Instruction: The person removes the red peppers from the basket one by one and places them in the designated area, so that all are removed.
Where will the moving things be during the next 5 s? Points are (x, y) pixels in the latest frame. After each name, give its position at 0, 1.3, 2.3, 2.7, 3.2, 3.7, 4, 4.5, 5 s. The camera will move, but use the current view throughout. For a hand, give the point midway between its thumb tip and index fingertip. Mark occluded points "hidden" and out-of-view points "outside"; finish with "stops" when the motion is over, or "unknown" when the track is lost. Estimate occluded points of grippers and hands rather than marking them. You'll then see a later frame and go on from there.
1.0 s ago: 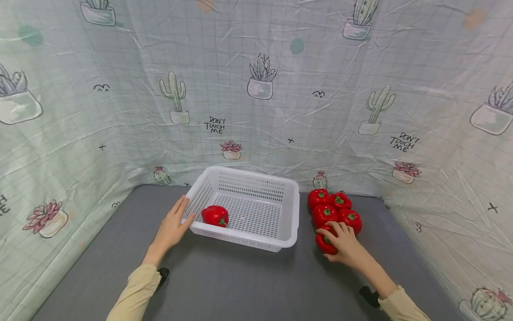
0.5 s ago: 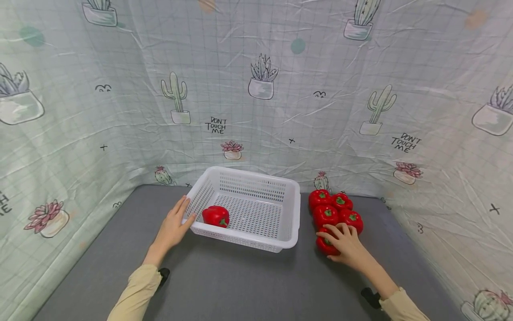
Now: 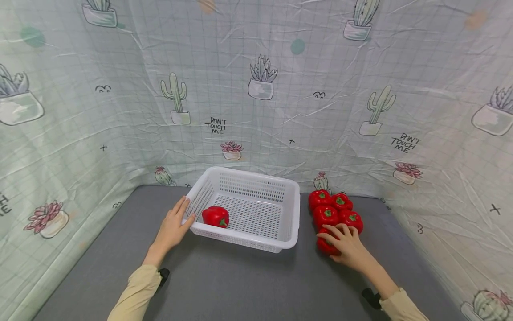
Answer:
right hand: (322, 247) (318, 239) (283, 208) (259, 200) (238, 189) (227, 195) (221, 205) (217, 220) (219, 224)

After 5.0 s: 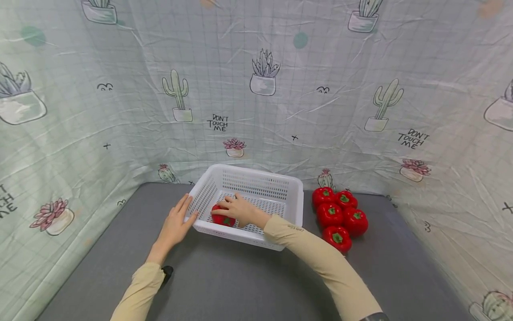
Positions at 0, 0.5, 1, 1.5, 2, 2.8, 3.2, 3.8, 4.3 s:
red bell pepper: (223, 215) (230, 217) (233, 218) (235, 217) (236, 215) (243, 209) (245, 207) (259, 212) (273, 213)
right hand: (222, 221) (228, 220) (229, 219) (230, 219) (233, 216) (238, 209) (241, 210) (255, 216) (269, 213)

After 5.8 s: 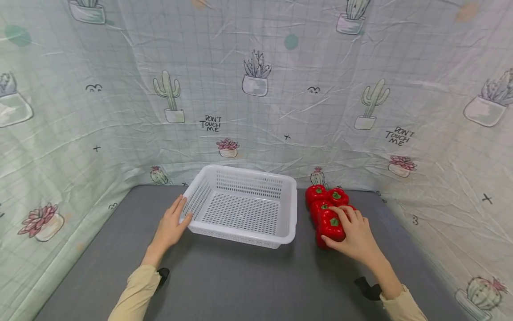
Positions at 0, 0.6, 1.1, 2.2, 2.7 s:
red bell pepper: (332, 226) (362, 227) (361, 228) (357, 234) (357, 236)
right hand: (327, 225) (356, 227) (357, 229) (353, 235) (353, 237)

